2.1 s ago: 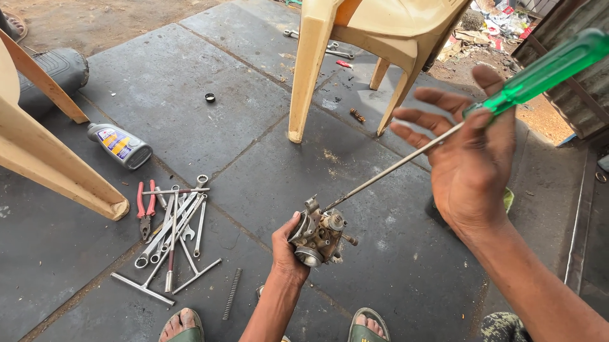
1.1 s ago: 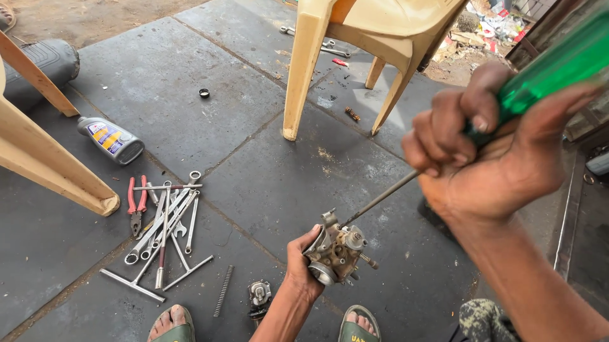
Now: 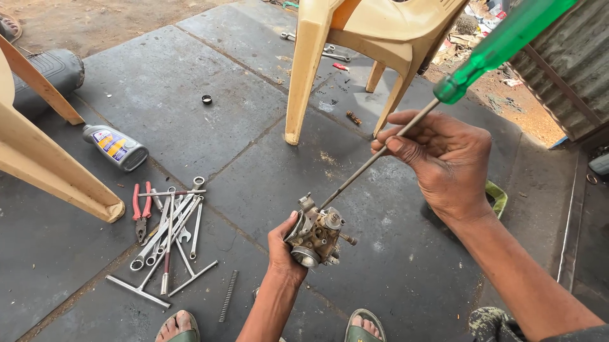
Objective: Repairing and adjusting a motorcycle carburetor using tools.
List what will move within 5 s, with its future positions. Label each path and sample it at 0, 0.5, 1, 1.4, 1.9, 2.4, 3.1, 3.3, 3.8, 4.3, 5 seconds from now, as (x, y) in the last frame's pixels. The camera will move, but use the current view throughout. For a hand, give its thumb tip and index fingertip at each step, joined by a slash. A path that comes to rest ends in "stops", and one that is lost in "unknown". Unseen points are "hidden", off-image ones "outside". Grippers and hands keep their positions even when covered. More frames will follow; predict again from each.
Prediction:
metal motorcycle carburetor: (317, 236) (316, 235) (316, 234) (315, 234) (315, 235) (315, 234) (314, 231) (312, 234) (310, 235) (301, 233) (277, 229)
long green-handled screwdriver: (442, 97) (441, 87) (446, 84) (452, 89) (449, 89) (452, 86) (334, 138) (294, 180) (289, 183) (291, 172) (280, 306)
left hand: (294, 213)/(310, 213) (292, 212)/(310, 214) (292, 211)/(310, 213) (291, 211)/(307, 213) (290, 212)/(309, 214) (291, 212)/(308, 214) (289, 210)/(308, 210) (289, 210)/(308, 210) (287, 211)/(304, 212) (278, 214)/(295, 215) (254, 212)/(271, 209)
right hand: (389, 140)/(390, 121) (370, 153)/(369, 131) (360, 164)/(359, 138) (357, 168)/(361, 149) (357, 168)/(360, 145) (358, 165)/(364, 145) (336, 190)/(341, 191) (314, 211)/(319, 207) (314, 212)/(318, 210) (309, 199)/(312, 197) (311, 252)/(311, 251)

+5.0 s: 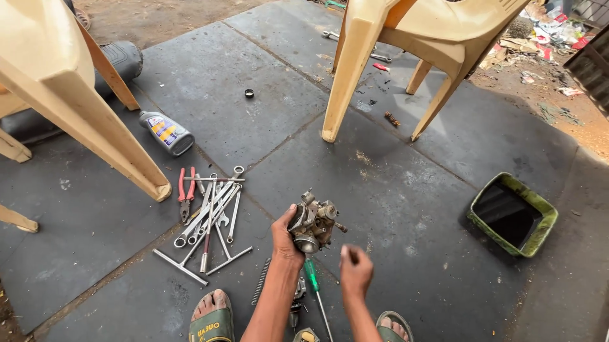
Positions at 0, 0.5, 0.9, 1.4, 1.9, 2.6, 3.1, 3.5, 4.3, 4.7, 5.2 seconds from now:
metal motorcycle carburetor: (314, 223) (313, 219) (316, 219) (318, 220) (319, 221) (319, 220) (318, 222) (318, 222) (327, 228) (328, 227) (321, 220)
left hand: (293, 204)/(309, 203) (293, 204)/(305, 200) (296, 203)/(308, 200) (299, 204)/(311, 201) (300, 206)/(312, 204) (299, 204)/(312, 201) (300, 205)/(312, 202) (300, 205)/(313, 202) (308, 207)/(320, 208) (309, 207)/(320, 208) (300, 203)/(312, 203)
right hand: (343, 250)/(342, 250) (317, 212)/(319, 213) (321, 215)/(321, 209) (321, 214)/(326, 213) (320, 215)/(326, 218) (323, 220)/(322, 216) (326, 220)/(324, 215) (324, 222)/(323, 217) (337, 207)/(341, 205) (338, 207)/(339, 203) (444, 122)/(424, 116)

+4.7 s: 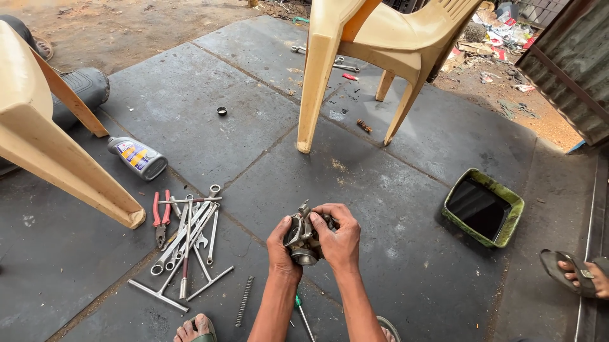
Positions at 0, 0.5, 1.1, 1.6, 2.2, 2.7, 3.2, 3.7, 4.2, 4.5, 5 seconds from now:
metal motorcycle carburetor: (306, 236) (299, 229) (297, 226) (290, 227) (291, 226) (291, 226) (291, 226) (290, 227) (289, 226) (293, 227) (299, 227)
L-shaped steel hex key: hidden hidden (360, 176) (347, 244) (337, 283) (338, 301) (346, 259) (357, 230) (351, 220) (342, 210) (333, 212)
L-shaped steel hex key: hidden hidden hidden hidden (339, 274) (332, 291) (325, 309) stops
left hand: (286, 217)/(298, 217) (277, 214)/(289, 212) (271, 212)/(286, 208) (265, 214)/(278, 209) (266, 213)/(278, 211) (266, 212)/(277, 210) (267, 212)/(278, 208) (265, 214)/(277, 210) (265, 211)/(278, 207) (268, 211)/(282, 207) (274, 210)/(289, 207)
right hand: (314, 215)/(315, 210) (406, 125)/(388, 120) (376, 147)/(362, 147) (338, 238)/(331, 239) (344, 261)/(332, 269) (335, 298)/(332, 297) (354, 256)/(344, 247) (365, 237)/(376, 246) (352, 236)/(366, 243) (348, 215)/(345, 222) (342, 213)/(333, 225)

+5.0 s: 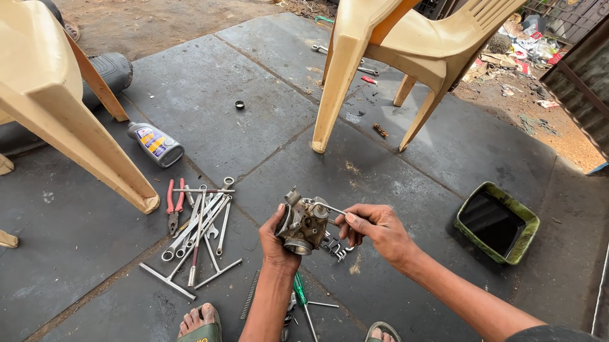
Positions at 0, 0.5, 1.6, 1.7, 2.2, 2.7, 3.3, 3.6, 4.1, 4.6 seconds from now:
metal motorcycle carburetor: (304, 224) (303, 223) (365, 217) (353, 231) (351, 244) (305, 210) (303, 206) stops
L-shaped steel hex key: (339, 212) (344, 221) (377, 173) (355, 177) (349, 193) (360, 220) (341, 249) (341, 252) (341, 254) (343, 257)
left hand: (281, 205)/(295, 203) (280, 206)/(294, 204) (326, 210)/(322, 210) (322, 211)/(313, 199) (323, 216)/(348, 213) (286, 202)/(297, 197) (284, 203)/(295, 197) (285, 205)/(291, 199) (287, 205)/(288, 199) (291, 211)/(274, 204)
right hand: (348, 214)/(339, 225) (348, 231)/(343, 233) (386, 183)/(374, 198) (368, 191)/(360, 209) (350, 198)/(345, 208) (362, 240)/(358, 233) (336, 263)/(336, 256) (336, 262)/(334, 253) (335, 258)/(331, 222) (339, 235)/(338, 241)

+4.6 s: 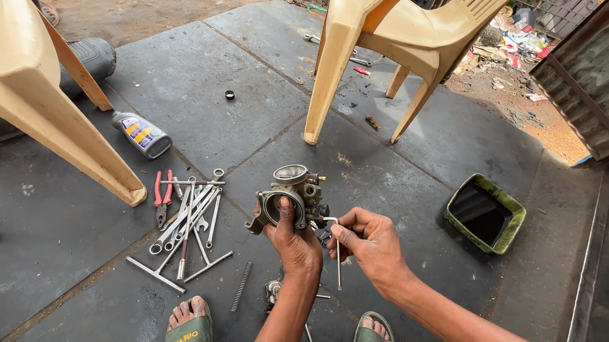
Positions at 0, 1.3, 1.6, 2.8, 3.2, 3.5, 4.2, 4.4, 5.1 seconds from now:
metal motorcycle carburetor: (292, 199) (300, 209) (299, 211) (304, 215) (301, 208) (302, 210) stops
L-shaped steel hex key: (338, 249) (338, 223) (337, 224) (349, 208) (327, 210) (329, 207) (326, 205) (330, 206) (333, 205)
left hand: (284, 202)/(266, 196) (294, 206)/(273, 207) (294, 206)/(273, 208) (291, 200)/(298, 202) (279, 202)/(292, 197) (282, 203)/(294, 199) (282, 205)/(295, 199) (282, 205)/(297, 198) (285, 204)/(301, 199)
right hand: (334, 226)/(333, 232) (341, 222)/(345, 237) (339, 223)/(344, 237) (353, 215)/(351, 209) (334, 210)/(334, 205) (335, 206)/(335, 202) (327, 208)/(328, 201) (327, 210)/(324, 201) (320, 220)/(320, 211)

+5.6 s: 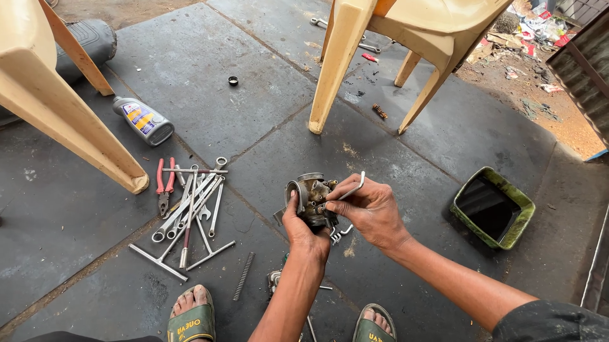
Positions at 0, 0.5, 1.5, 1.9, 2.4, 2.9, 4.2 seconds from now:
L-shaped steel hex key: (347, 194) (347, 195) (342, 215) (347, 193) stops
right hand: (328, 208)/(329, 200) (328, 207)/(329, 196) (345, 184)/(336, 183) (354, 174)/(351, 169) (345, 181)/(344, 175) (333, 203)/(340, 192) (330, 206)/(329, 196)

